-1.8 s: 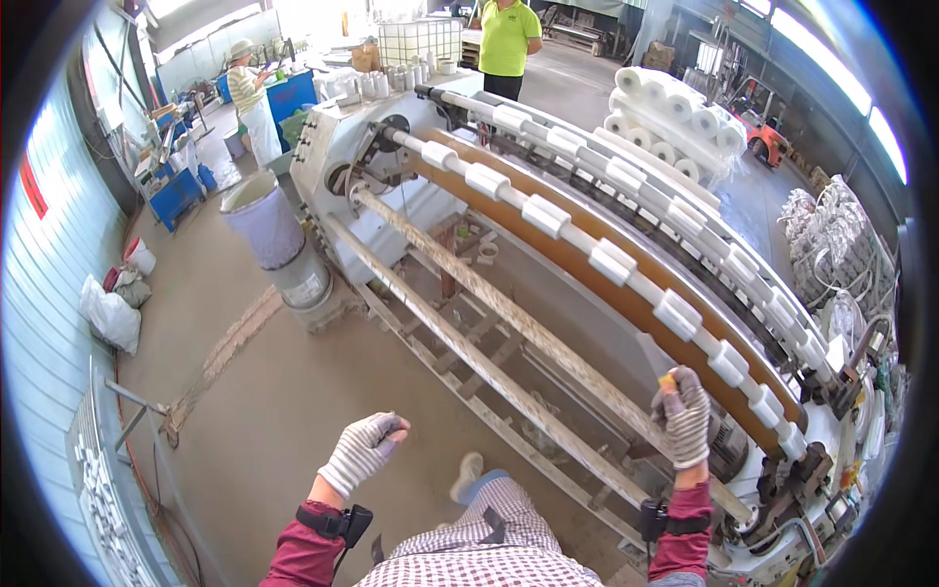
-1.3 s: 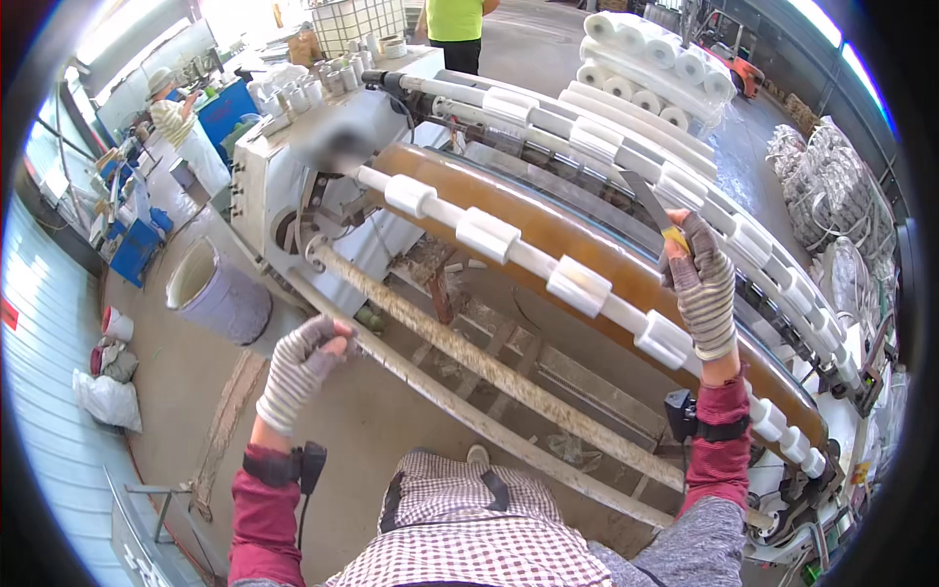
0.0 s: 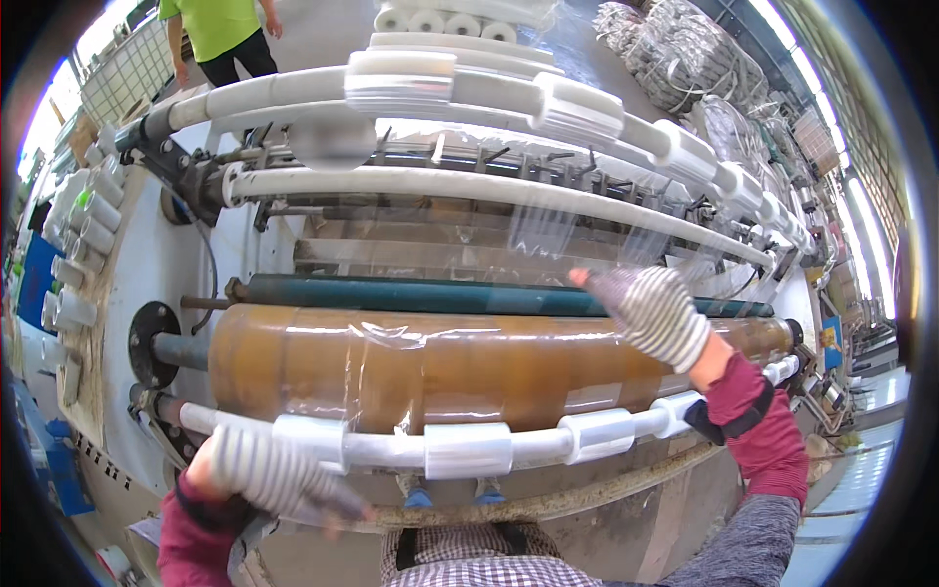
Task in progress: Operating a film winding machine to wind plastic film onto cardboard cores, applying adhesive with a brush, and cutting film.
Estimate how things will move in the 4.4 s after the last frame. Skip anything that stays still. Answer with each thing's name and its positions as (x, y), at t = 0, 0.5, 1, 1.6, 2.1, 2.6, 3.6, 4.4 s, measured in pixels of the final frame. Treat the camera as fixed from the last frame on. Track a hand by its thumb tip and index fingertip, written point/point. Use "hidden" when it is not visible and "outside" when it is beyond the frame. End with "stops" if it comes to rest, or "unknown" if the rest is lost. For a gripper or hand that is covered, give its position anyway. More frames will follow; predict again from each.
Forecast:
yellow-handled knife: hidden hidden hidden hidden hidden hidden (820, 321) outside
left hand: (322, 410)/(340, 391) (500, 383)/(498, 340) (642, 321)/(635, 303) (708, 406)/(693, 385) (745, 349)/(734, 336) (776, 322)/(764, 306) (794, 433)/(794, 421) unknown
right hand: (600, 283)/(562, 251) (673, 258)/(654, 246) (715, 273)/(702, 259) (764, 280)/(760, 269) (777, 284)/(772, 275) (782, 280)/(777, 272) (813, 305)/(813, 303) (414, 556)/(396, 552)

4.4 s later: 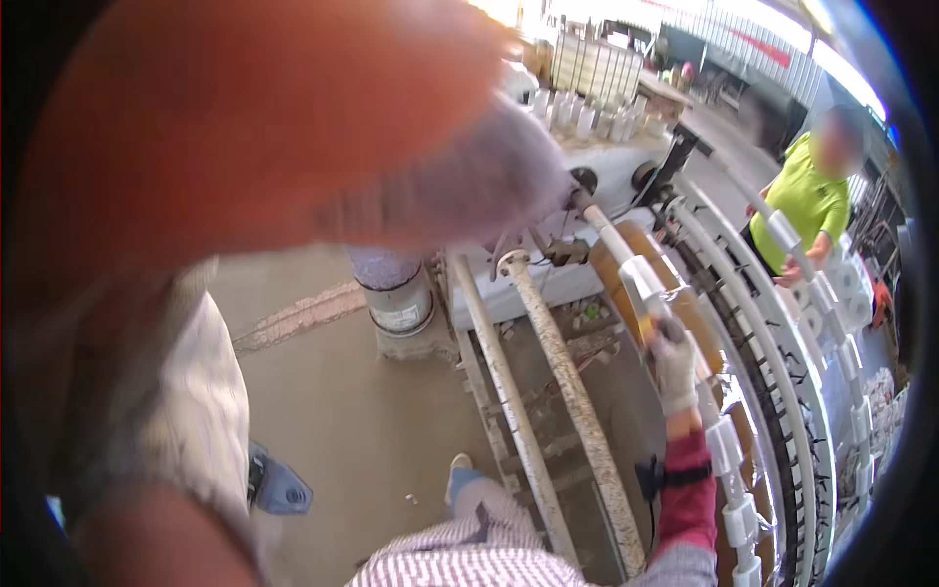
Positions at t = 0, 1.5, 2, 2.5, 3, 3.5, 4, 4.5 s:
yellow-handled knife: (641, 313) (522, 151) stops
long steel winding shaft: (822, 293) (822, 293) (822, 293) (822, 293) (822, 293) (822, 293) (783, 341) (784, 325)
metal shaft end collar: (691, 142) (691, 142) (691, 142) (691, 142) (691, 142) (691, 142) (595, 106) (505, 87)
clear film roll: (784, 230) (784, 230) (784, 230) (784, 230) (784, 230) (784, 230) (763, 282) (747, 269)
clear film roll: (822, 291) (822, 291) (822, 291) (822, 291) (822, 291) (822, 291) (804, 328) (784, 309)
clear film roll: (848, 357) (848, 357) (848, 357) (848, 357) (848, 357) (848, 357) (836, 361) (821, 366)
white spacer tube: (731, 181) (731, 181) (731, 181) (731, 181) (731, 181) (731, 181) (708, 230) (683, 213)
right hand: (638, 327)/(637, 315) (509, 158)/(513, 154) (509, 157)/(515, 154) (510, 156)/(515, 152) (510, 153)/(515, 150) (530, 168)/(537, 169) (716, 220)/(707, 223) (695, 186)/(681, 177)

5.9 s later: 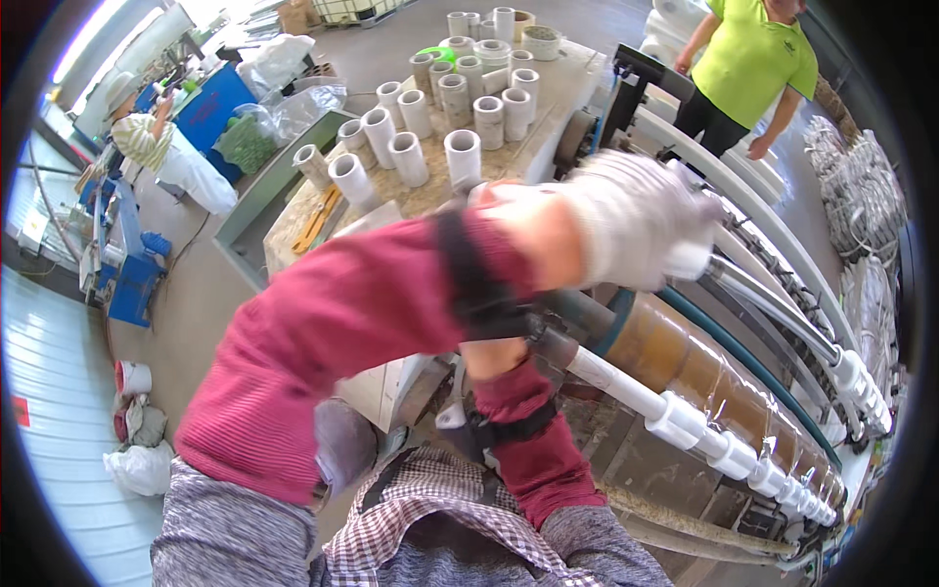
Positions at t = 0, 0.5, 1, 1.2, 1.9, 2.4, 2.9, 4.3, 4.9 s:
long steel winding shaft: (792, 323) (792, 323) (792, 323) (792, 323) (792, 323) hidden hidden (853, 380) (779, 309)
clear film roll: (682, 242) (217, 281) (194, 340) (207, 352) (292, 441) (326, 527) (277, 518) hidden hidden
clear film roll: (851, 374) (851, 374) (851, 374) (851, 374) hidden hidden hidden (838, 365) (597, 242)
clear film roll: hidden hidden hidden hidden hidden hidden hidden (862, 389) (756, 285)
white spacer tube: hidden (424, 215) (375, 237) (395, 233) stops
white spacer tube: hidden (287, 301) (259, 370) (273, 386) (368, 478) (386, 530) (371, 519) hidden hidden
white spacer tube: hidden hidden hidden hidden hidden hidden hidden (842, 369) (707, 239)
left hand: (653, 254)/(694, 214) (186, 275)/(203, 256) (173, 338)/(200, 306) (180, 349)/(208, 313) (285, 439)/(264, 379) (354, 538)/(366, 499) (338, 538)/(344, 495) (820, 382)/(840, 330) (547, 296)/(552, 198)
right hand: (471, 243)/(461, 219) (417, 179)/(426, 170) (401, 198)/(407, 170) (589, 163)/(606, 158) (372, 501)/(387, 464) (386, 547)/(396, 524) (374, 533)/(371, 500) (865, 401)/(861, 372) (764, 295)/(733, 230)

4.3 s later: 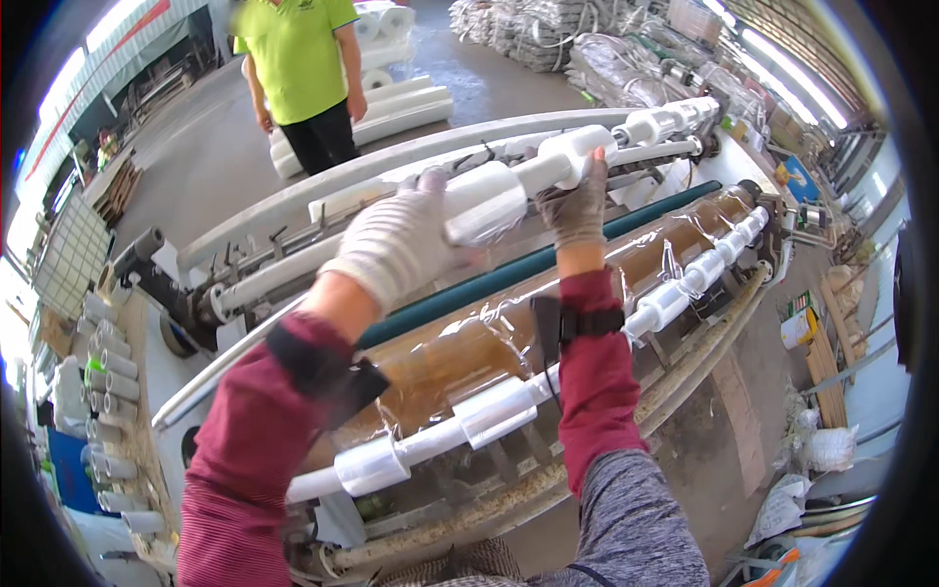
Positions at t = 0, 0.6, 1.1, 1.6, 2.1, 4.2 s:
long steel winding shaft: (536, 175) (202, 397) (426, 171) (474, 137) stops
clear film roll: (481, 203) (118, 519) hidden hidden hidden hidden
clear film roll: (578, 154) (220, 345) hidden hidden hidden hidden
clear film roll: (641, 126) (641, 126) (641, 126) (641, 126) (641, 126) (180, 514)
clear film roll: (668, 119) (668, 119) (668, 119) (668, 119) (668, 119) (122, 515)
white spacer tube: (538, 173) (200, 357) hidden hidden hidden hidden
left hand: (470, 255)/(432, 183) (158, 513)/(127, 459) unknown
right hand: (608, 150)/(572, 139) (234, 351)/(191, 336) unknown

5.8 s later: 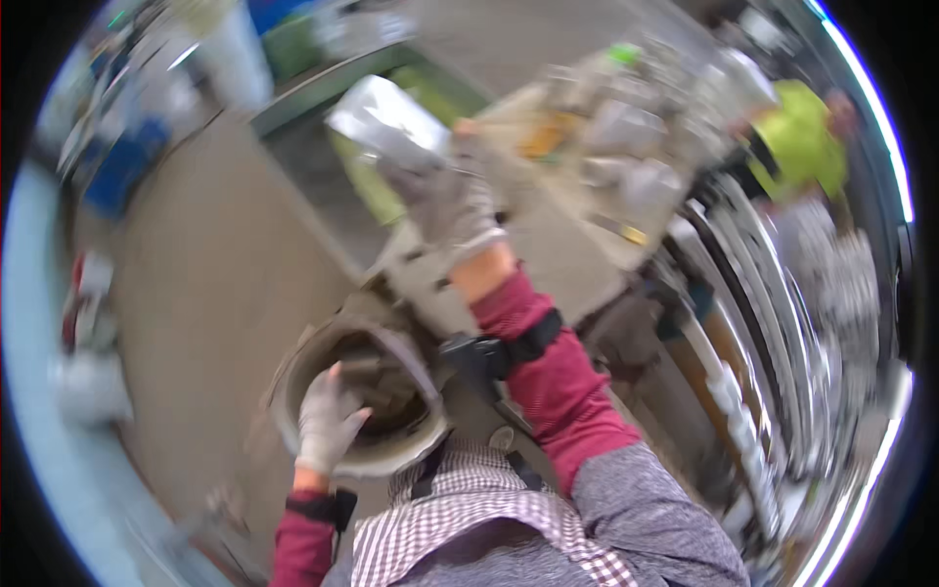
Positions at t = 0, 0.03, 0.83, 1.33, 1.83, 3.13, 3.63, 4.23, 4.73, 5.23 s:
long steel winding shaft: (758, 292) (758, 292) (758, 292) (758, 292) (758, 292) (825, 393) (813, 389) (752, 371) hidden hidden
clear film roll: (389, 126) (399, 96) hidden hidden hidden hidden hidden hidden hidden hidden
clear film roll: hidden hidden (795, 330) (795, 330) hidden (797, 306) (719, 172) (263, 411) (340, 320) hidden
clear film roll: hidden hidden (824, 447) (824, 447) (822, 437) (815, 359) (780, 270) (307, 124) hidden hidden
white spacer tube: hidden hidden (787, 309) (787, 309) hidden hidden hidden (320, 474) (324, 430) hidden
white spacer tube: hidden hidden hidden (825, 456) hidden (798, 323) (739, 220) (357, 275) hidden hidden
left hand: (364, 408)/(336, 359) (360, 404)/(332, 356) (745, 389)/(773, 366) (756, 342)/(770, 327) (754, 462)/(764, 444) (784, 326)/(799, 292) (703, 230)/(697, 156) (293, 449)/(287, 427) (358, 433)/(291, 395) (249, 545)/(232, 531)
right hand: (469, 149)/(408, 156) (492, 130)/(424, 134) (794, 523)/(794, 516) (820, 490)/(815, 487) (823, 441)/(820, 434) (802, 349)/(804, 325) (781, 273)/(765, 223) (316, 237)/(312, 254) (351, 287)/(323, 303) (93, 397)/(84, 397)

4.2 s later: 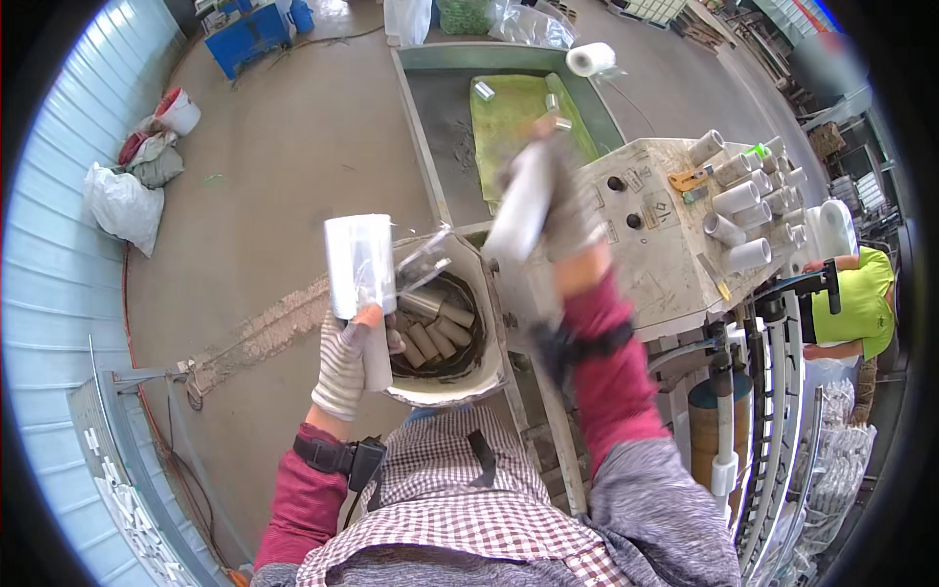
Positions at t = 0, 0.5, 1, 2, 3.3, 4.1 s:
clear film roll: (359, 266) (482, 234) hidden hidden hidden hidden
white spacer tube: (376, 357) (406, 319) hidden hidden hidden hidden
steel shaft with empty cores: hidden hidden (101, 517) (155, 484) (102, 526) (240, 553)
left hand: (380, 311)/(375, 293) (441, 339)/(400, 267) (238, 387)/(228, 364) (107, 392)/(112, 397) unknown
right hand: (550, 139)/(524, 154) (526, 205)/(481, 208) (235, 101)/(203, 112) (106, 332)/(101, 334) unknown

